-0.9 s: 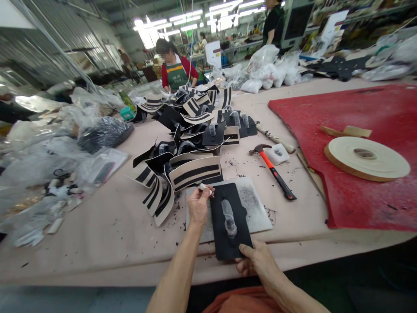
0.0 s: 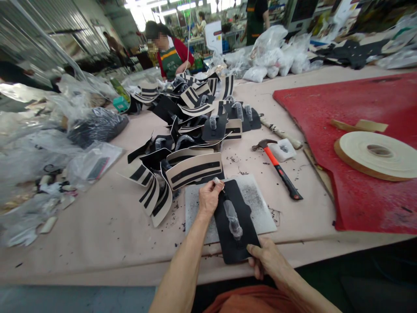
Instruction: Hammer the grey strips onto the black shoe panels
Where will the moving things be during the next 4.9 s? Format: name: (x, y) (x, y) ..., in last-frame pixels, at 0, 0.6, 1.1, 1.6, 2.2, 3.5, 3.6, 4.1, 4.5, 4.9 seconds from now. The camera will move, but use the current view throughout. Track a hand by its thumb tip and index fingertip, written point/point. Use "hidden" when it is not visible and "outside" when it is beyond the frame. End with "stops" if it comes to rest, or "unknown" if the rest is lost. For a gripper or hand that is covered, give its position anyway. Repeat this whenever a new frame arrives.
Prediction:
claw hammer with orange and black handle: (276, 164) (276, 162) (273, 157) (304, 143) (265, 191) (296, 194) stops
small white-wrapped punch tool: (218, 183) (220, 184) (224, 188) (223, 186) (224, 188) (185, 174) (181, 179) (211, 184) (214, 189) (217, 189)
black panel with grey strip and striped back: (235, 221) (236, 222) (236, 222) (236, 222) (236, 222) (227, 212) (229, 209) (232, 228) stops
left hand: (222, 183)/(223, 183) (225, 187)/(226, 185) (225, 190)/(229, 188) (225, 190)/(228, 188) (226, 191)/(229, 190) (191, 174)/(191, 175) (188, 179)/(188, 179) (217, 187)/(215, 183) (218, 189)/(217, 188) (220, 190)/(221, 189)
right hand: (245, 246)/(248, 252) (279, 180)/(283, 177) (274, 165)/(276, 177) (287, 174)/(288, 186) (273, 196)/(280, 204) (234, 204)/(232, 203) (231, 199)/(229, 194) (220, 212)/(224, 200) (221, 216)/(222, 208) (221, 216)/(221, 209)

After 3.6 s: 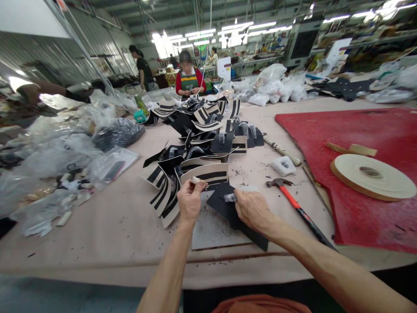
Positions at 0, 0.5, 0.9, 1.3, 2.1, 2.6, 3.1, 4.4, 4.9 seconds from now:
claw hammer with orange and black handle: (296, 206) (296, 206) (296, 206) (296, 206) (280, 186) (299, 172) (282, 204) (289, 206) (289, 206)
small white-wrapped punch tool: (197, 181) (220, 190) (223, 194) (225, 195) (228, 197) (229, 198) (228, 198) hidden hidden
black panel with grey strip and striped back: (236, 213) (237, 232) (237, 230) (238, 231) (238, 233) (238, 233) (238, 233) outside outside
black panel with grey strip and striped back: (208, 175) (208, 175) (208, 175) (208, 175) (208, 175) (208, 175) (208, 175) (208, 175) (225, 193)
left hand: (204, 181)/(203, 182) (225, 192)/(224, 189) (226, 194)/(225, 194) (228, 196)/(228, 195) (230, 201)/(233, 199) stops
right hand: (238, 203)/(236, 199) (227, 216)/(230, 206) (228, 219)/(228, 213) (228, 219)/(228, 213) (279, 198)/(284, 208) (283, 188)/(285, 196) (282, 207)/(285, 209) (175, 224)/(169, 206) unknown

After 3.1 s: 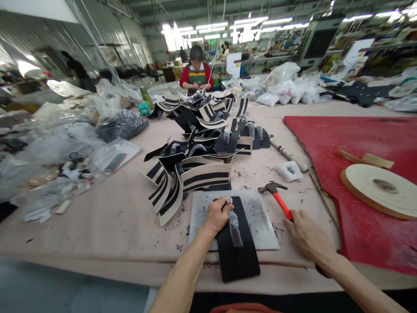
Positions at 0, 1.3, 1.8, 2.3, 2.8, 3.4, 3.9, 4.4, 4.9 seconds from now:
small white-wrapped punch tool: (229, 201) hidden hidden (195, 200) (203, 198) (217, 198) (219, 198) (221, 201) (223, 203)
black panel with grey strip and striped back: (237, 238) outside outside hidden hidden hidden hidden hidden hidden
black panel with grey strip and striped back: (206, 177) (206, 177) (224, 196) (242, 216) (239, 228) (231, 238) stops
right hand: (285, 215)/(288, 217) (170, 226)/(166, 207) unknown

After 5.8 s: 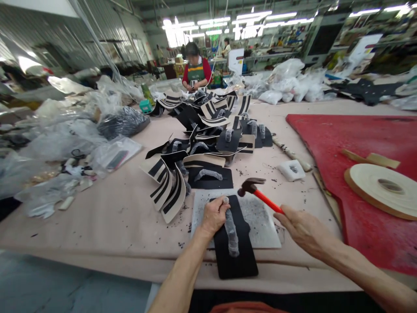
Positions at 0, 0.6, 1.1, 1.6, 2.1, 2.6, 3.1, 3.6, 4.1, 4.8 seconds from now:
claw hammer with orange and black handle: (272, 206) (301, 216) (301, 216) (301, 216) (301, 216) (301, 216) (280, 208) (254, 199) (265, 199) (304, 219)
small white-wrapped punch tool: (225, 201) (224, 200) (191, 188) (220, 190) (219, 191) (221, 191) (224, 193) (225, 197) (224, 194) (212, 188)
black panel with grey strip and striped back: (235, 237) (233, 234) (237, 214) (234, 230) stops
left hand: (227, 205)/(230, 204) (228, 202)/(227, 202) (198, 187)/(196, 188) (225, 192)/(223, 192) (223, 191)/(222, 191) (225, 193)/(224, 193) (227, 197)/(229, 197) (226, 198)/(229, 199) (226, 198)/(229, 197) (219, 188)/(218, 192)
right hand: (276, 216)/(282, 224) (234, 243)/(223, 242) (243, 205)/(242, 205) (226, 214)/(233, 201) (221, 219)/(227, 210) (223, 219)/(227, 209) unknown

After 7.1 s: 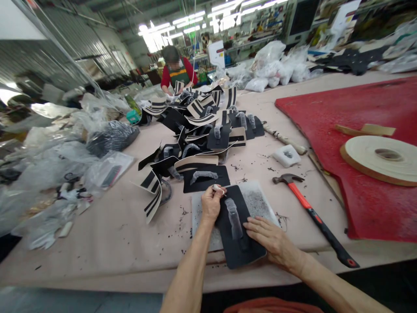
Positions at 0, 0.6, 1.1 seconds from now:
left hand: (223, 188)/(221, 187) (223, 188)/(223, 188) (227, 192)/(229, 191)
right hand: (266, 243)/(245, 236) (263, 238)/(245, 234) (305, 210)/(307, 205)

